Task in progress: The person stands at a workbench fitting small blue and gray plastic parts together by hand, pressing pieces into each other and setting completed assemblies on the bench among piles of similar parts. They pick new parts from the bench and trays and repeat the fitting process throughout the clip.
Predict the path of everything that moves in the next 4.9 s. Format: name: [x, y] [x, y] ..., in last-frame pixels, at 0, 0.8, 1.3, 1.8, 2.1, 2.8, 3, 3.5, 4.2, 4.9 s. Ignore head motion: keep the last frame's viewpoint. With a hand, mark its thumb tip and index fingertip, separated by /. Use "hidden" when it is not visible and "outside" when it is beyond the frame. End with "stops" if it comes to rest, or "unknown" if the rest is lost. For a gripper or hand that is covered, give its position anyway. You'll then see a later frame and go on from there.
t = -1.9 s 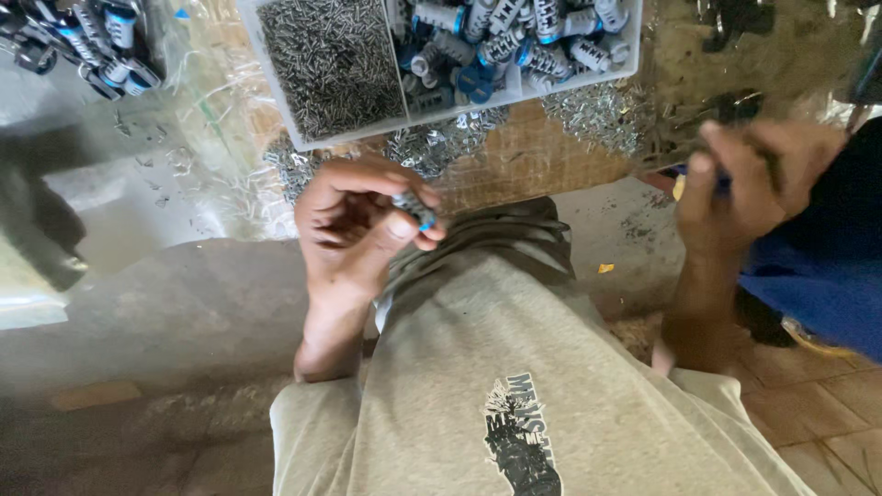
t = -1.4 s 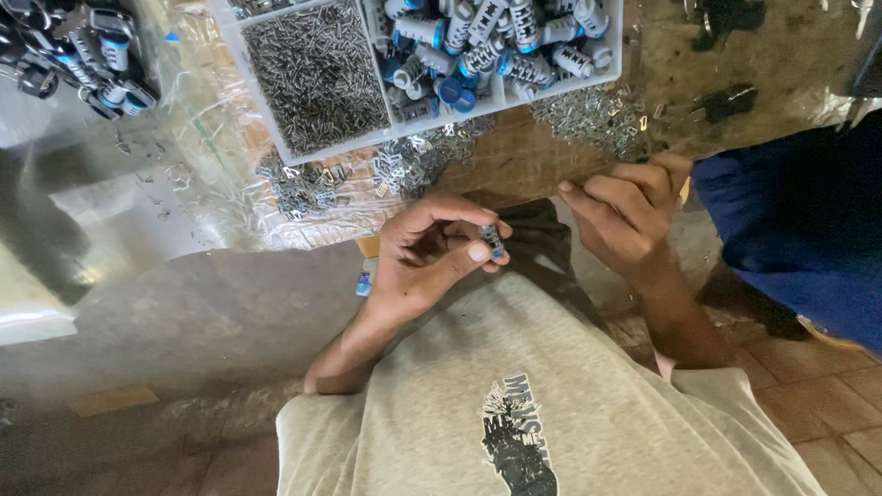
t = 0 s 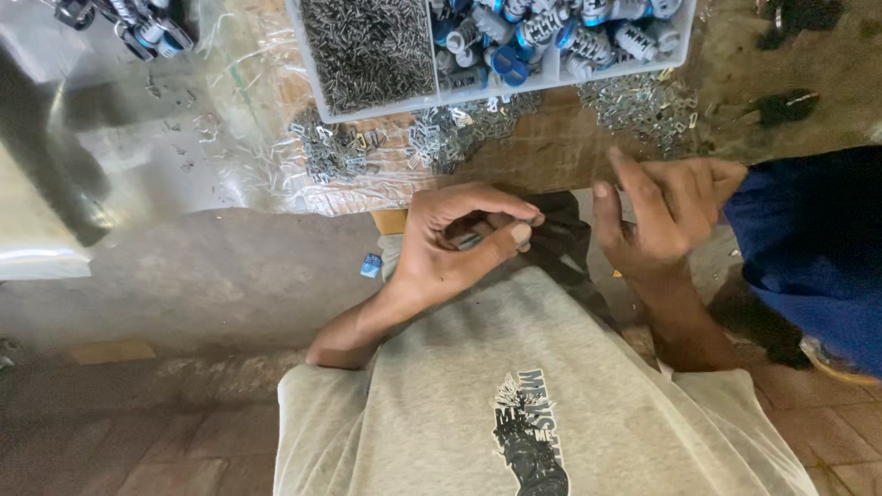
gray and blue lock cylinder: [524, 234] [525, 224] [529, 224] [519, 220] [501, 208] [457, 200] [465, 204] [482, 209] [441, 201] [440, 201]
left hand: [523, 232]/[529, 211] [520, 225]/[528, 197] [525, 228]/[533, 206] [511, 222]/[521, 195] [492, 211]/[500, 182] [452, 206]/[455, 175] [459, 212]/[464, 180] [480, 216]/[483, 186] [440, 212]/[439, 183] [439, 209]/[441, 178]
right hand: [593, 185]/[610, 155] [527, 210]/[560, 225] [588, 185]/[621, 139] [537, 213]/[553, 209] [500, 209]/[534, 216] [498, 179]/[497, 167] [492, 193]/[510, 191] [490, 210]/[499, 208] [489, 185]/[494, 146] [447, 209]/[467, 222]

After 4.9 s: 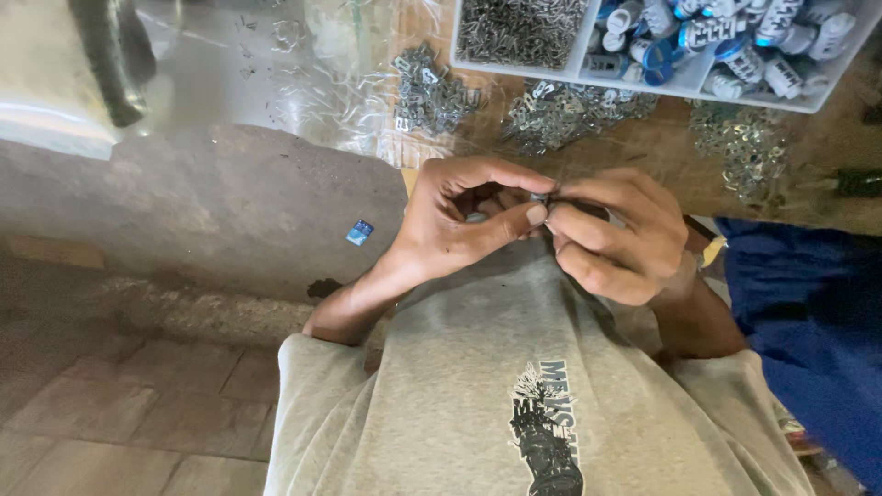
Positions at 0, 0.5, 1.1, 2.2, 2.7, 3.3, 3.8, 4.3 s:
gray and blue lock cylinder: [540, 208] [413, 187] [484, 215] [599, 258] [585, 230] [582, 227] hidden hidden
black-headed keys on a ring: [857, 183] hidden hidden [852, 203] [620, 234] [622, 242] hidden hidden
left hand: [537, 216]/[548, 185] [411, 194]/[407, 163] [471, 219]/[482, 185] [590, 268]/[609, 239] [586, 244]/[589, 218] [571, 246]/[585, 214] [559, 152]/[566, 137] [628, 41]/outside
right hand: [547, 218]/[570, 237] [465, 199]/[470, 140] [485, 217]/[507, 220] [820, 215]/[833, 201] [654, 233]/[650, 205] [641, 301]/[614, 226] outside [876, 175]/outside

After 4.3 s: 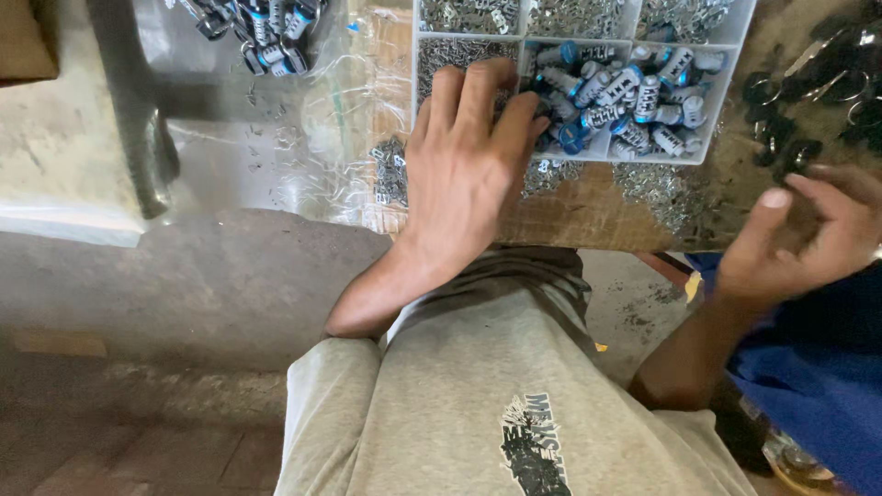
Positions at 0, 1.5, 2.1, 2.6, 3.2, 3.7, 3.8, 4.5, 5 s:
gray and blue lock cylinder: hidden [469, 146] [473, 156] [476, 153] [477, 151] [474, 152] [472, 155] [475, 164] [477, 165]
left hand: [543, 121]/[529, 95] [461, 161]/[457, 122] [464, 169]/[461, 134] [468, 162]/[469, 130] [465, 160]/[465, 128] [466, 165]/[464, 141] [465, 166]/[463, 141] [463, 173]/[464, 146] [472, 179]/[471, 152]
right hand: [767, 197]/[788, 178] [482, 124]/[497, 123] [483, 132]/[499, 131] [493, 133]/[506, 133] [491, 142]/[501, 137] [476, 158]/[494, 153] [471, 154]/[491, 144] [478, 166]/[494, 153] [499, 166]/[505, 157]

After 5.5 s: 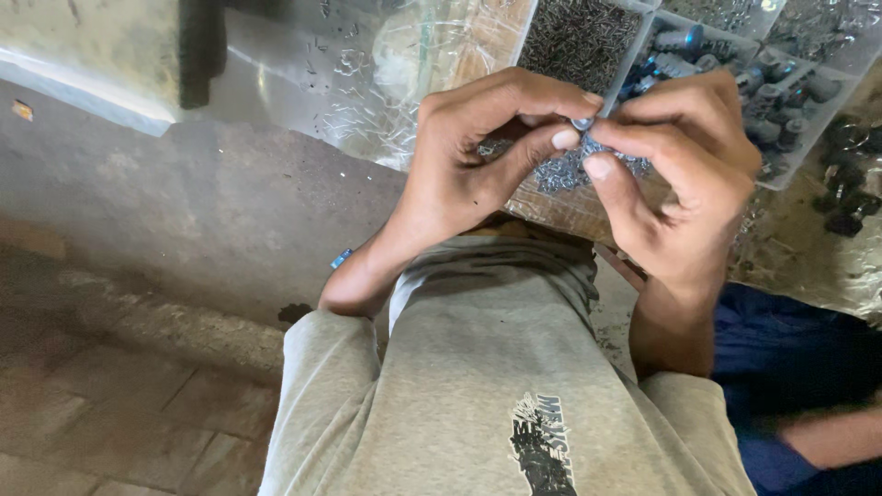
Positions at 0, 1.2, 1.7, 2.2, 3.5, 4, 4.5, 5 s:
gray and blue lock cylinder: [583, 125] [531, 78] [564, 83] [582, 104] [536, 113] [587, 226] [624, 269] [618, 266]
black-headed keys on a ring: hidden hidden hidden hidden hidden [854, 259] [829, 259] [829, 259]
left hand: [574, 136]/[579, 112] [513, 86]/[510, 57] [548, 92]/[549, 58] [570, 112]/[580, 78] [519, 111]/[520, 91] [579, 229]/[574, 200] [612, 274]/[624, 246] [607, 269]/[620, 245]
right hand: [585, 145]/[605, 131] [611, 86]/[630, 64] [622, 71]/[630, 72] [607, 99]/[620, 98] unknown

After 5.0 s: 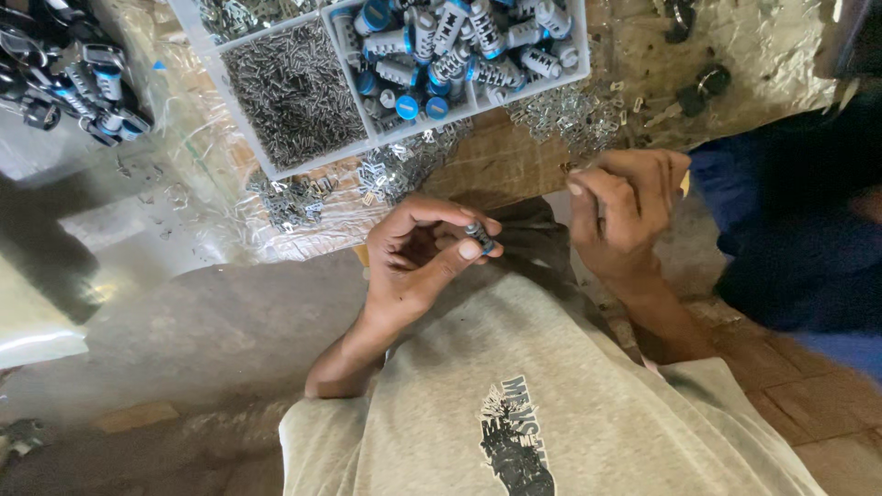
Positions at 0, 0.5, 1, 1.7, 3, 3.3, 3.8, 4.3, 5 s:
gray and blue lock cylinder: [480, 238] [505, 242] [498, 242] [494, 248] [419, 245] [439, 243] [448, 250] [419, 241] [454, 245]
left hand: [472, 247]/[468, 219] [494, 250]/[499, 218] [490, 247]/[495, 217] [496, 263]/[501, 237] [417, 252]/[413, 225] [431, 249]/[428, 220] [451, 257]/[448, 237] [420, 253]/[413, 226] [445, 252]/[445, 223]
right hand: [573, 176]/[579, 176] [508, 228]/[526, 234] [504, 234]/[516, 232] [550, 210]/[564, 183] [455, 231]/[455, 184] [463, 230]/[465, 229] [443, 249]/[456, 244] [453, 219]/[463, 189] [453, 247]/[467, 236]

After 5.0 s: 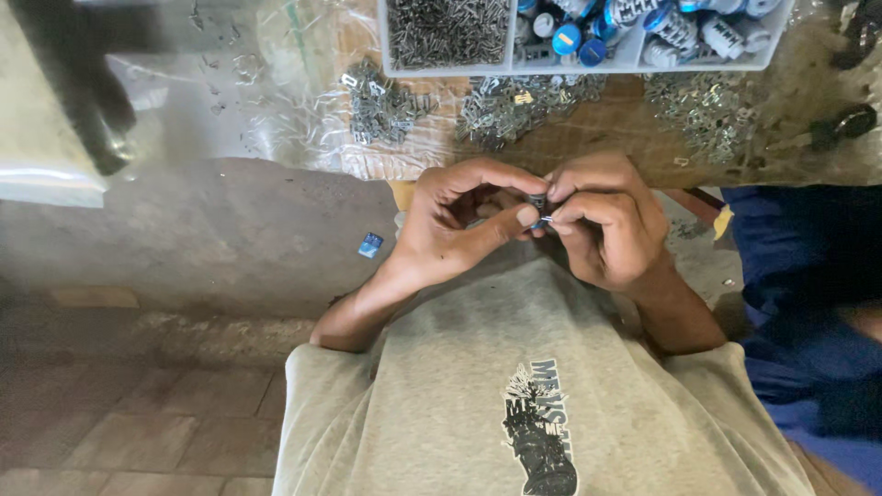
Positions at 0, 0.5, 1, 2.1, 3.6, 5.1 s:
gray and blue lock cylinder: [537, 211] [521, 226] [506, 203] [511, 198] [448, 204] [529, 213]
black-headed keys on a ring: [841, 127] [841, 127] [841, 127] [841, 127] hidden [597, 209]
left hand: [526, 216]/[535, 186] [516, 235]/[524, 211] [497, 207]/[505, 178] [500, 203]/[508, 173] [439, 209]/[439, 179] [530, 235]/[530, 195]
right hand: [544, 213]/[567, 204] [530, 227]/[568, 181] [528, 196]/[552, 157] [534, 197]/[543, 191] [449, 198]/[465, 206] [581, 199]/[600, 180]

